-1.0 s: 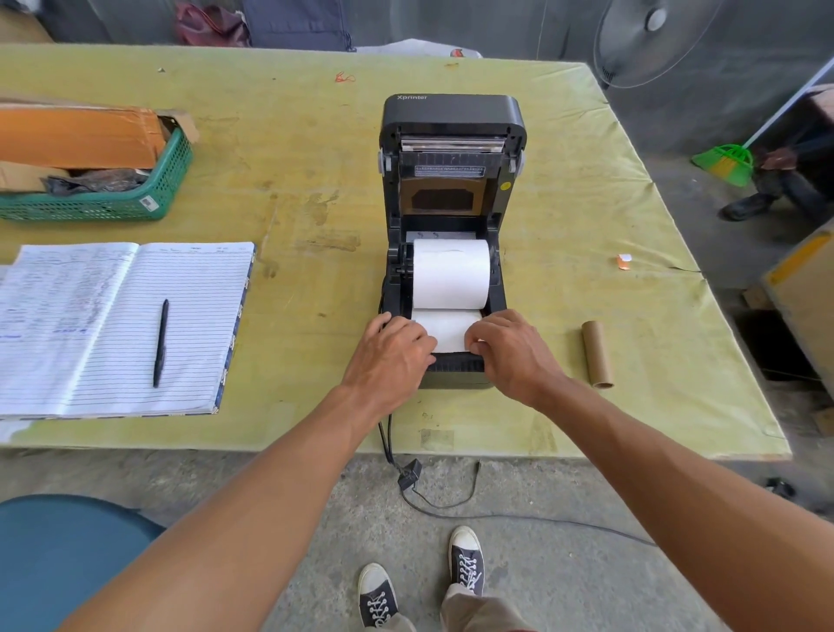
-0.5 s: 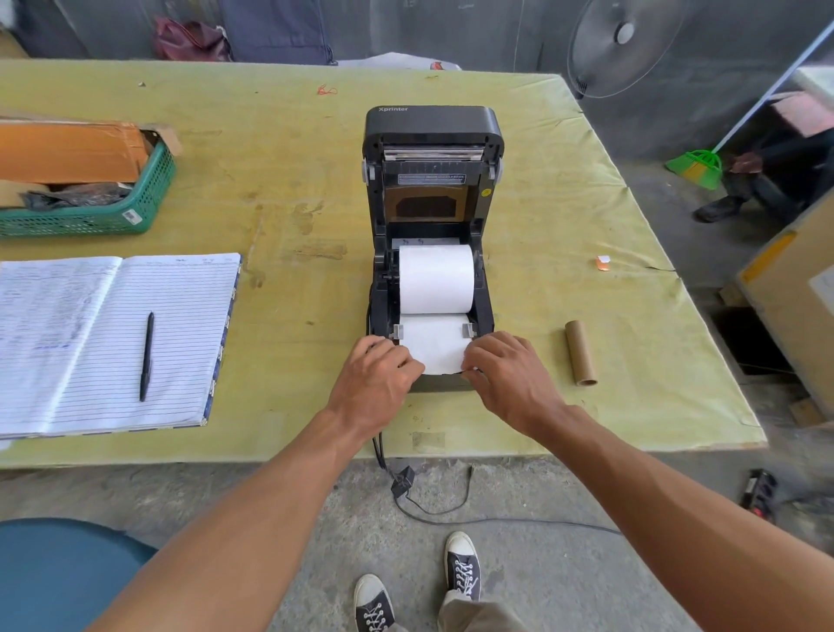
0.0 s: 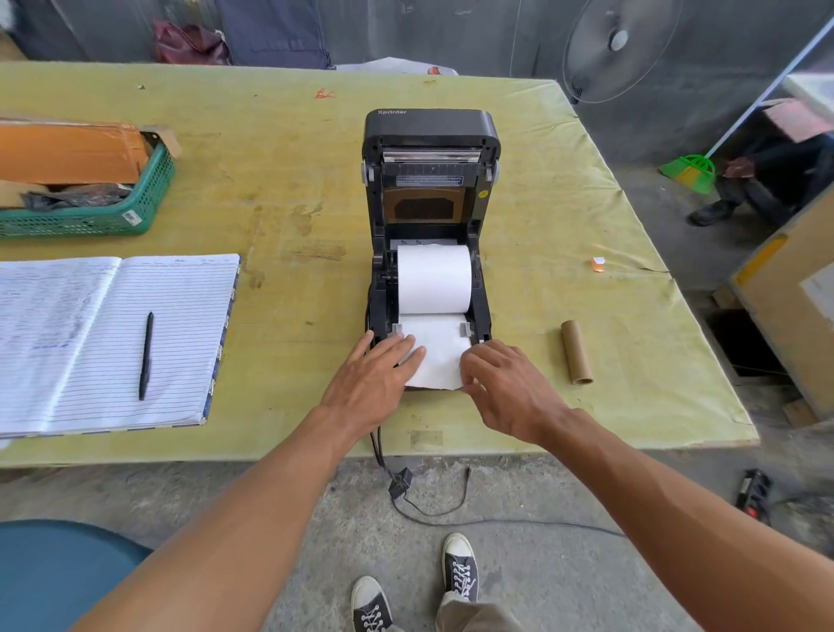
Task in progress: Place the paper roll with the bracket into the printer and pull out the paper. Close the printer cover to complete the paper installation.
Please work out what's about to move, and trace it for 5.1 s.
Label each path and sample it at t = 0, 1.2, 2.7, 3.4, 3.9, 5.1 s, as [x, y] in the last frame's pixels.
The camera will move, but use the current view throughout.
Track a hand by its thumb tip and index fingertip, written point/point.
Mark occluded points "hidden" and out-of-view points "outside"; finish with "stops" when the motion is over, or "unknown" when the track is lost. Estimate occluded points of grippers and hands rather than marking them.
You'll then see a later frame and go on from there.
white paper roll: [434, 300] [432, 302] [419, 306] [427, 428] stops
black printer cover: [430, 167] [430, 167] [430, 167] [430, 167] [430, 162] [437, 247]
left hand: [391, 376]/[417, 343] [396, 417]/[422, 377] [387, 372]/[401, 378] [386, 285]/[387, 298] [388, 106]/[361, 112] [391, 267]/[385, 286]
right hand: [472, 384]/[470, 381] [468, 403]/[455, 398] [458, 371]/[465, 366] [460, 311]/[470, 320] [489, 125]/[513, 115] [492, 268]/[491, 256]

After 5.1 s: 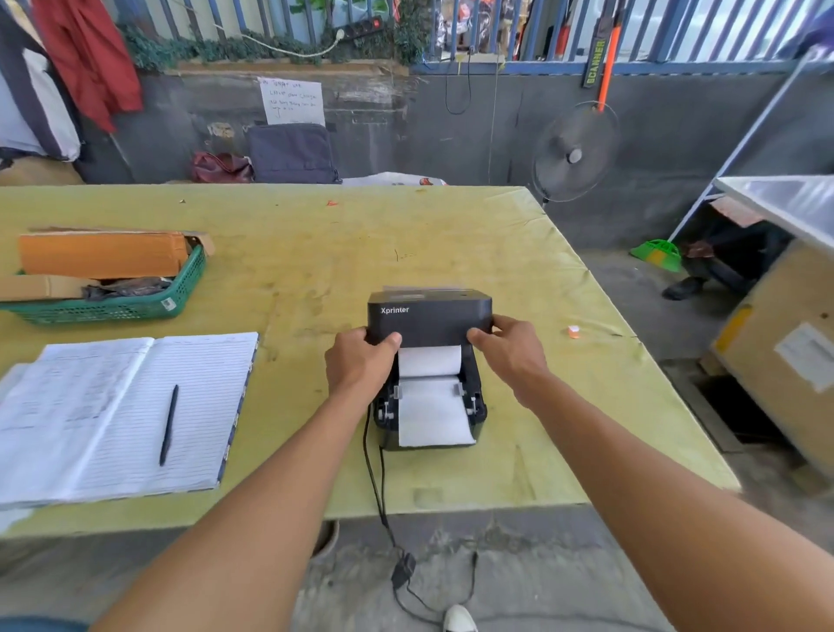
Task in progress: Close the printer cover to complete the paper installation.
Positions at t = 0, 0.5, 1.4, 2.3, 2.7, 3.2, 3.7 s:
black printer cover: [430, 317] [428, 346] [428, 355] stops
left hand: [393, 333]/[388, 349] [383, 365]/[385, 409] [378, 379]/[372, 403] stops
right hand: [476, 331]/[475, 323] [478, 354]/[485, 397] [474, 383]/[478, 404] stops

